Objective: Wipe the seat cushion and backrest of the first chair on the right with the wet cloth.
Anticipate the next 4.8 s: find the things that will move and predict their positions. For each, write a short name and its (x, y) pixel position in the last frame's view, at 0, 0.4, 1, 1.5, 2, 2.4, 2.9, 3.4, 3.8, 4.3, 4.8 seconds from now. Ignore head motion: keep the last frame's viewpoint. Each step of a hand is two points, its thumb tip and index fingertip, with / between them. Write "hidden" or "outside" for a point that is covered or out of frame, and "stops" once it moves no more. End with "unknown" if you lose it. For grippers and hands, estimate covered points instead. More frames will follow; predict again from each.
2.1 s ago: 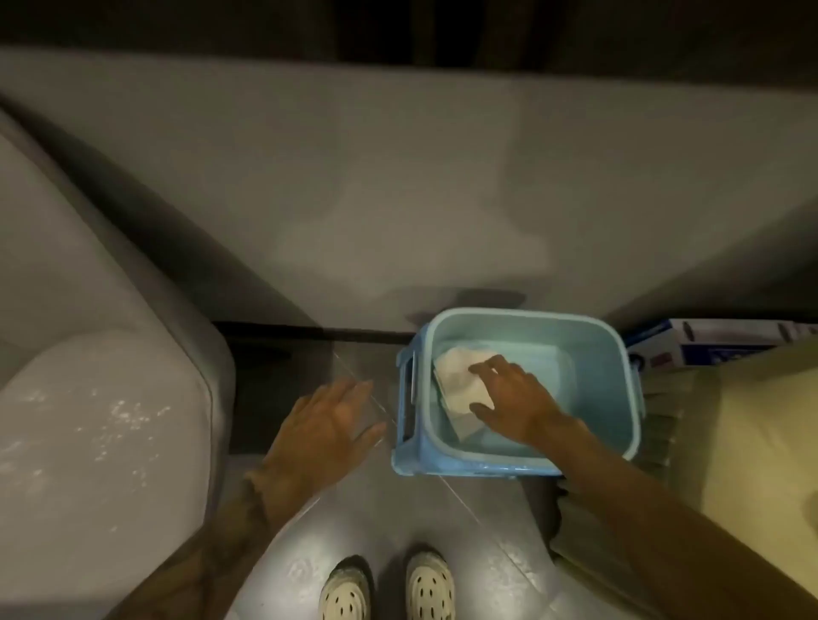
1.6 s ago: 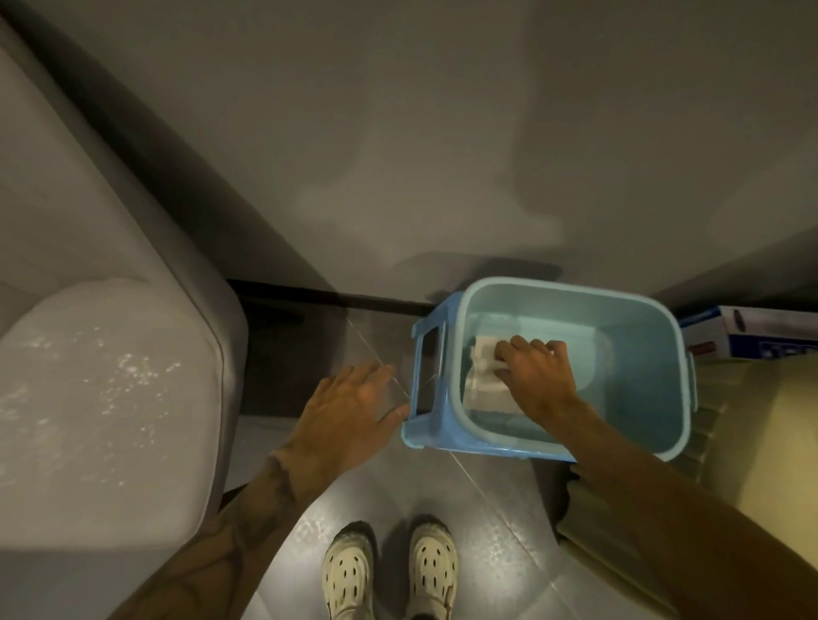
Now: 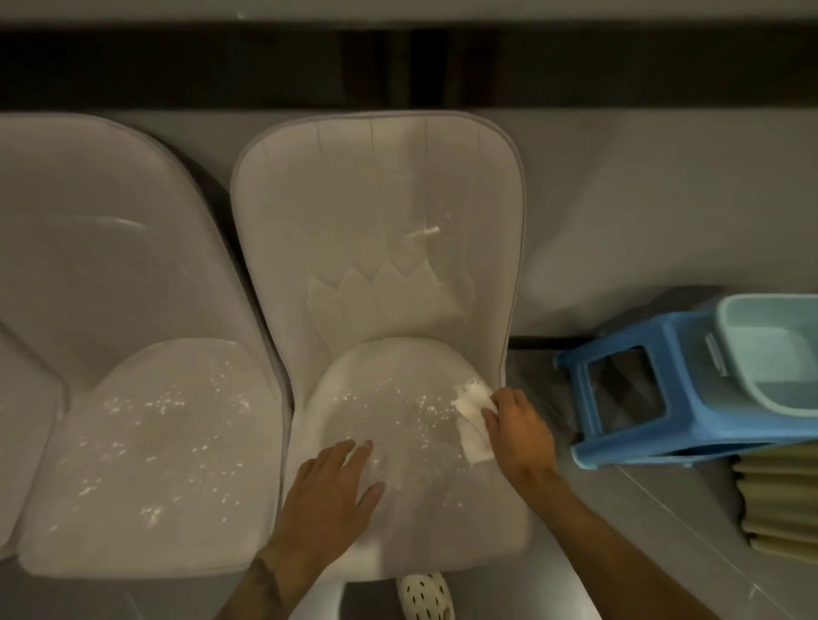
white wet cloth: (478, 421) (463, 405) (459, 404) (452, 415) (461, 406) (457, 398) (430, 393) (421, 408) (423, 404) (419, 381) (421, 400)
left hand: (382, 473)/(368, 429) (353, 449)/(352, 420) (333, 426)/(331, 406) (326, 429)/(329, 410) (324, 429)/(328, 411) (325, 428)/(328, 409) (321, 436)/(327, 416) stops
right hand: (486, 407)/(493, 402) (466, 410)/(475, 398) (458, 401)/(474, 394) (454, 403)/(467, 404) (468, 394)/(481, 397) (466, 386)/(480, 388) (434, 385)/(450, 386) (424, 397)/(436, 394) (424, 392)/(435, 393) (426, 370)/(438, 369) (423, 392)/(435, 390)

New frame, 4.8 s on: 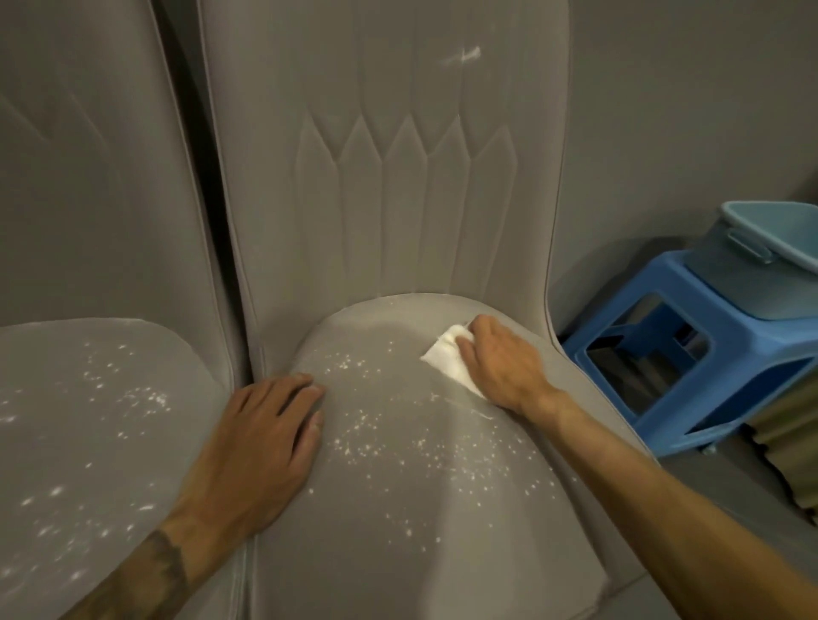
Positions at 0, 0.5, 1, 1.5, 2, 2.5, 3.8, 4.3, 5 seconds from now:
white wet cloth: (456, 355) (472, 414) (554, 415) (531, 427) (508, 454) (539, 432) (482, 370) (439, 341) (377, 362)
left hand: (310, 419)/(316, 398) (312, 419)/(316, 395) (312, 421)/(314, 394) (312, 419)/(315, 396) (314, 421)/(315, 397) (312, 419)/(314, 396) (312, 421)/(311, 398) (316, 423)/(316, 394) (292, 428)/(279, 403)
right hand: (459, 338)/(471, 340) (478, 388)/(489, 388) (560, 391)/(569, 395) (539, 404)/(548, 406) (520, 429)/(529, 428) (554, 409)/(563, 412) (492, 350)/(504, 353) (452, 318)/(463, 323) (385, 338)/(396, 335)

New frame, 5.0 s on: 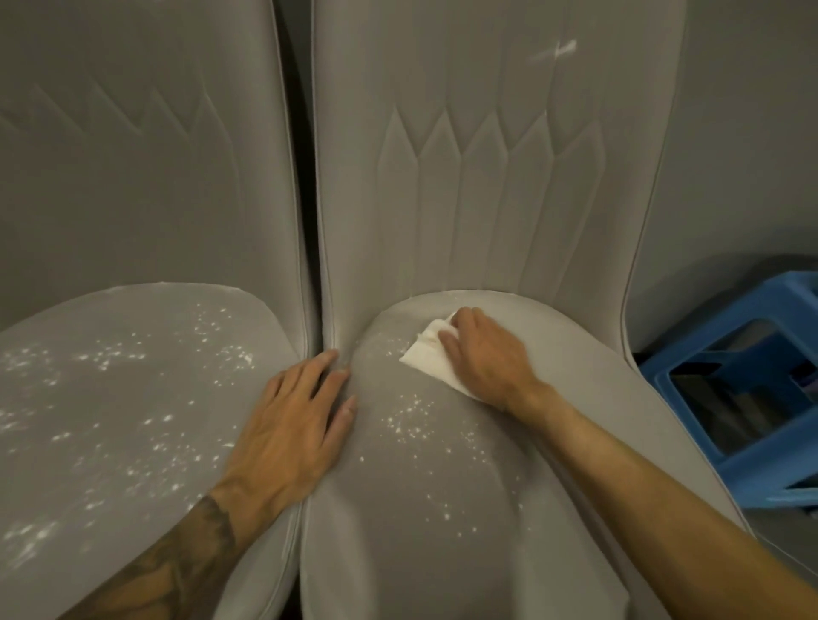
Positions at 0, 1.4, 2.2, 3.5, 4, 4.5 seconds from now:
white wet cloth: (436, 353) (374, 343) (381, 365) (398, 412) (432, 433) (424, 469)
left hand: (351, 400)/(343, 376) (335, 401)/(334, 388) (331, 404)/(332, 387) (327, 426)/(322, 384) (331, 429)/(325, 391) (333, 428)/(325, 391)
right hand: (446, 330)/(457, 329) (378, 321)/(393, 319) (387, 341)/(402, 337) (406, 386)/(419, 380) (443, 406)/(456, 402) (437, 438)/(447, 434)

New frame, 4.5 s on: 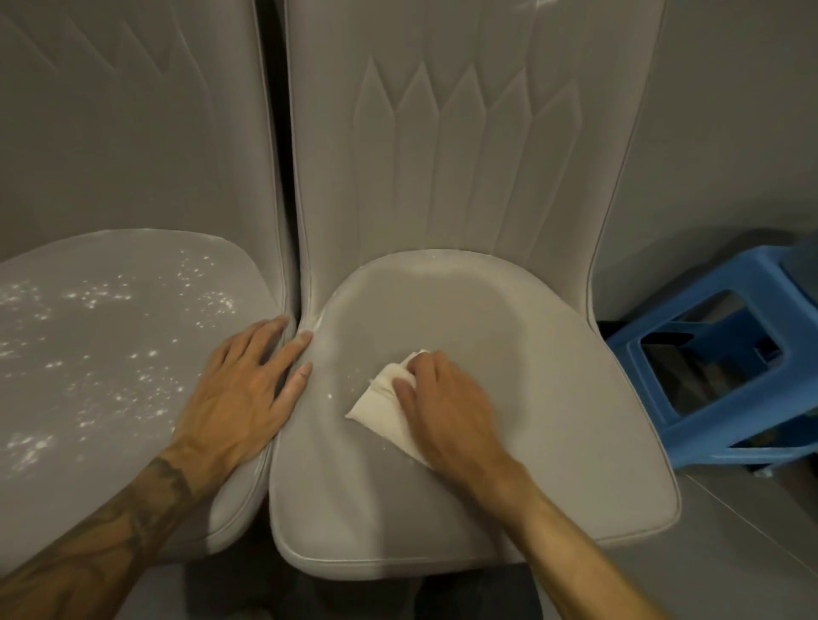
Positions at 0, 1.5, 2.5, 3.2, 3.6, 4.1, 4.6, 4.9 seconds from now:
white wet cloth: (387, 408) (386, 433) (335, 324) (324, 326) (321, 334) (297, 445) (286, 563) (255, 529)
left hand: (304, 367)/(301, 336) (300, 366)/(299, 336) (280, 363)/(285, 338) (274, 369)/(285, 340) (272, 368)/(283, 335) (283, 369)/(283, 337) (283, 365)/(285, 348) (288, 366)/(287, 348)
right hand: (400, 381)/(411, 379) (403, 408)/(421, 402) (338, 303)/(356, 301) (325, 303)/(339, 300) (320, 312)/(336, 309) (289, 425)/(301, 415) (285, 526)/(301, 509) (260, 493)/(279, 488)

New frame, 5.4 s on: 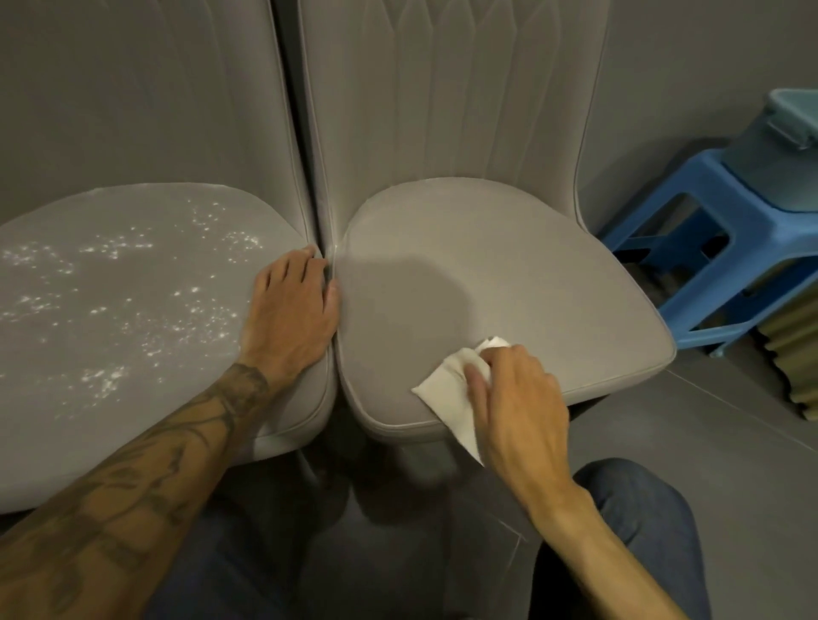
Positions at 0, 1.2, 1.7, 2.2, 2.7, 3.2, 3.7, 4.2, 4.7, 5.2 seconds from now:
white wet cloth: (458, 392) (626, 328) (616, 300) (548, 247) (511, 203) (461, 189) (451, 189) (455, 188) (454, 191) (429, 189)
left hand: (332, 283)/(318, 271) (367, 305)/(341, 289) (366, 306)/(342, 293) (364, 303)/(344, 291) (355, 282)/(347, 281) stops
right hand: (476, 365)/(487, 372) (651, 302)/(654, 315) (640, 272)/(643, 286) (565, 221)/(573, 225) (525, 189)/(527, 194) (473, 177)/(472, 181) (462, 184)/(464, 180) (462, 186)/(462, 175) (467, 183)/(467, 176) (440, 179)/(442, 183)

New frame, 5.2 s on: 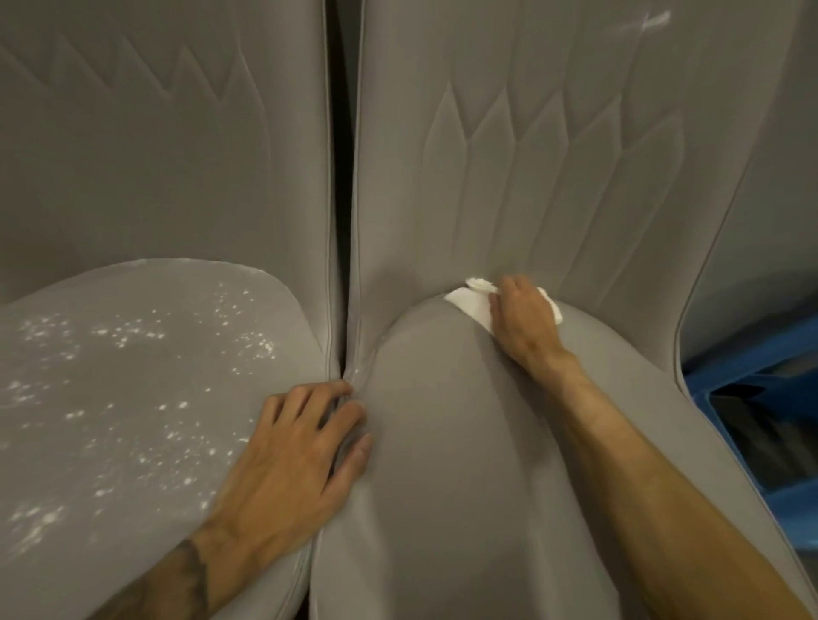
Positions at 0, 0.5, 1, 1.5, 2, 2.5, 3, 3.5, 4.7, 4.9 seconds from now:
white wet cloth: (484, 304) (424, 322) (402, 344) (379, 358) (354, 422) (419, 323) (411, 321) (352, 387) (582, 185) (693, 70)
left hand: (360, 439)/(356, 424) (359, 438)/(355, 424) (315, 410)/(310, 389) (310, 408)/(308, 390) (303, 412)/(307, 395) (300, 414)/(307, 392) (302, 412)/(301, 398) (302, 416)/(306, 396) (411, 123)/(379, 42) (434, 30)/outside
right hand: (499, 297)/(502, 300) (432, 308)/(432, 306) (396, 336)/(396, 329) (384, 348)/(386, 347) (355, 398)/(352, 399) (421, 310)/(420, 308) (408, 310)/(419, 309) (364, 372)/(357, 368) (626, 164)/(626, 147) (748, 55)/(767, 29)

